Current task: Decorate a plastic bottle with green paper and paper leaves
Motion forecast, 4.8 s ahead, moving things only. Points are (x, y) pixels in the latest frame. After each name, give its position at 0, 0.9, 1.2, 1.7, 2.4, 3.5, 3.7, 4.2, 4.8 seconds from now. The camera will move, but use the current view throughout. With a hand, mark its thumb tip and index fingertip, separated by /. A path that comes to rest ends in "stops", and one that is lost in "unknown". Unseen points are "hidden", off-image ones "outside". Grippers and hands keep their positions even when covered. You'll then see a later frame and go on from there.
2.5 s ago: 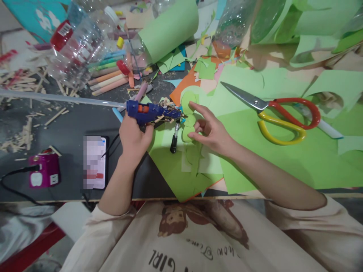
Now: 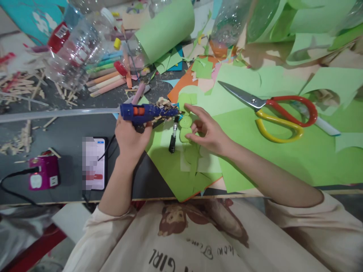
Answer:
blue hot glue gun: (142, 113) (87, 116) (66, 117) stops
green paper leaf pair with round center: (186, 121) (188, 120) (187, 122) (186, 127) (155, 109) (168, 110) (167, 110) (170, 110) (169, 119)
red-capped bottle wrapped in green paper: (162, 33) (162, 33) (162, 33) (162, 33) (159, 37) (230, 112) (229, 113) (228, 113) (226, 115)
right hand: (183, 136)/(178, 105) (183, 134)/(183, 100) (184, 136)/(183, 98) (182, 141)/(179, 103) (165, 50)/(146, 19) (226, 123)/(220, 101) (227, 123)/(218, 101) (228, 124)/(218, 101) (226, 125)/(215, 103)

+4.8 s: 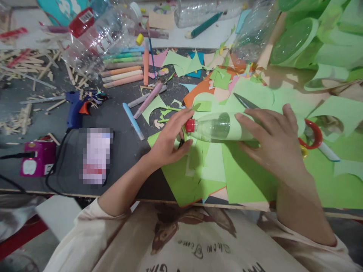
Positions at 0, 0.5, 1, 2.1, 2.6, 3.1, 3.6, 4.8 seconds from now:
green paper leaf pair with round center: (186, 122) (187, 124) (191, 113) (188, 112) (197, 110) stops
red-capped bottle wrapped in green paper: (244, 127) (248, 125) (252, 123) (205, 161) (230, 164) (227, 165) stops
left hand: (190, 140)/(197, 113) (180, 129)/(186, 119) (181, 130)/(194, 115) (190, 133)/(179, 107) (173, 130)/(183, 111) (169, 132)/(191, 114) (178, 135)/(195, 113) (172, 131)/(191, 117)
right hand: (238, 136)/(234, 114) (239, 135)/(241, 110) (240, 133)/(245, 108) (213, 141)/(210, 127) (217, 135)/(197, 135) (211, 137)/(196, 133) (207, 139)/(195, 137) (212, 134)/(197, 133)

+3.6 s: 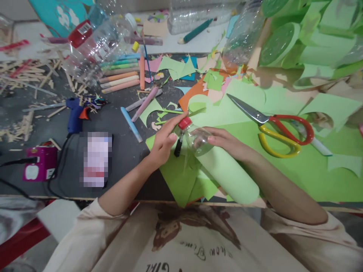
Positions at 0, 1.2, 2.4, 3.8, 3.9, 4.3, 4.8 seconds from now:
green paper leaf pair with round center: (189, 114) (190, 112) (189, 118) (181, 138) (181, 138) (181, 135) (165, 119)
red-capped bottle wrapped in green paper: (219, 163) (220, 163) (218, 168) (219, 179) (219, 179) (222, 175) (248, 108)
left hand: (172, 136)/(189, 115) (167, 132)/(186, 119) (179, 137)/(190, 119) (164, 139)/(195, 111) (164, 139)/(196, 112) (175, 134)/(186, 115) (173, 121)/(169, 103)
right hand: (201, 138)/(190, 137) (206, 133)/(193, 134) (200, 146)/(189, 141) (191, 168)/(187, 162) (190, 169)/(186, 161) (197, 160)/(185, 152) (233, 105)/(206, 114)

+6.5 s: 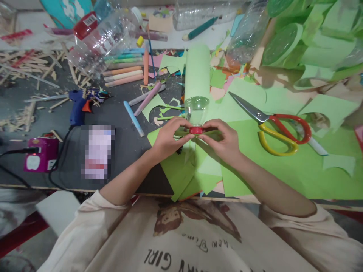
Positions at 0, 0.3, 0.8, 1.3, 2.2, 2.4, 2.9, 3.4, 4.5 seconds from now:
green paper leaf pair with round center: (196, 134) (196, 134) (197, 136) (197, 130) (218, 157) (218, 155) (211, 154) (210, 152) (185, 121)
red-capped bottle wrapped in green paper: (197, 82) (198, 81) (199, 80) (202, 77) (234, 91) (232, 90) (230, 91) (226, 93) (201, 68)
green paper leaf cutout: (202, 103) (202, 103) (202, 103) (202, 103) (202, 103) (202, 103) (202, 103) (200, 96) (168, 93)
black pen: (185, 127) (185, 127) (185, 127) (185, 127) (185, 127) (182, 131) hidden hidden (161, 119)
left hand: (193, 134)/(191, 129) (191, 133)/(191, 127) (190, 135)/(193, 129) (190, 130)/(192, 124) (191, 139)/(196, 133) (181, 132)/(185, 128) (182, 120)/(185, 113) (191, 107)/(198, 94) (173, 119)/(171, 104)
right hand: (196, 136)/(200, 131) (197, 135)/(200, 129) (196, 138)/(200, 131) (200, 133)/(200, 127) (233, 113)/(230, 101) (233, 110)/(231, 98) (228, 113)/(232, 97) (224, 114)/(232, 96) (223, 121)/(228, 98)

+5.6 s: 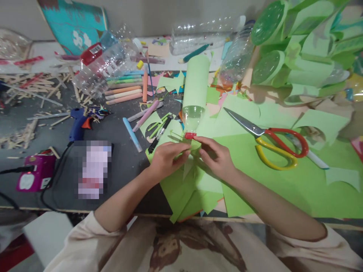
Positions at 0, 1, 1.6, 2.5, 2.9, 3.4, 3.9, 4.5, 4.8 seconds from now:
green paper leaf cutout: (194, 145) (196, 155) (196, 151) stops
left hand: (189, 152)/(193, 150) (192, 152)/(194, 149) (194, 153)/(194, 148) (197, 158)/(198, 147) (191, 151)/(194, 150) (194, 154)/(192, 150) (195, 153)/(191, 152) (195, 150)/(186, 153) (193, 150)/(185, 155)
right hand: (198, 149)/(189, 138) (196, 151)/(191, 145) (198, 151)/(199, 155) (200, 156)/(197, 157) (199, 157)/(199, 151) (197, 153)/(193, 151) (197, 153)/(196, 154) (197, 153)/(198, 156) (197, 153)/(198, 157)

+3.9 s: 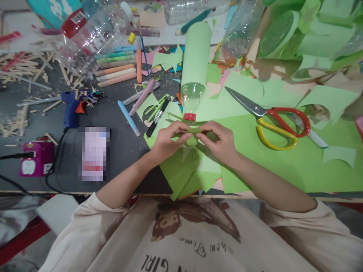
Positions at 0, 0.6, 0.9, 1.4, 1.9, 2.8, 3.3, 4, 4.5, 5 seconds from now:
left hand: (193, 134)/(189, 134) (193, 132)/(184, 136) (191, 132)/(183, 137) stops
right hand: (195, 134)/(194, 136) (194, 134)/(196, 138) (194, 134)/(196, 139) (195, 133)/(196, 139) (193, 137)/(192, 134) (189, 136)/(194, 139) (193, 130)/(201, 142) (190, 134)/(201, 141) stops

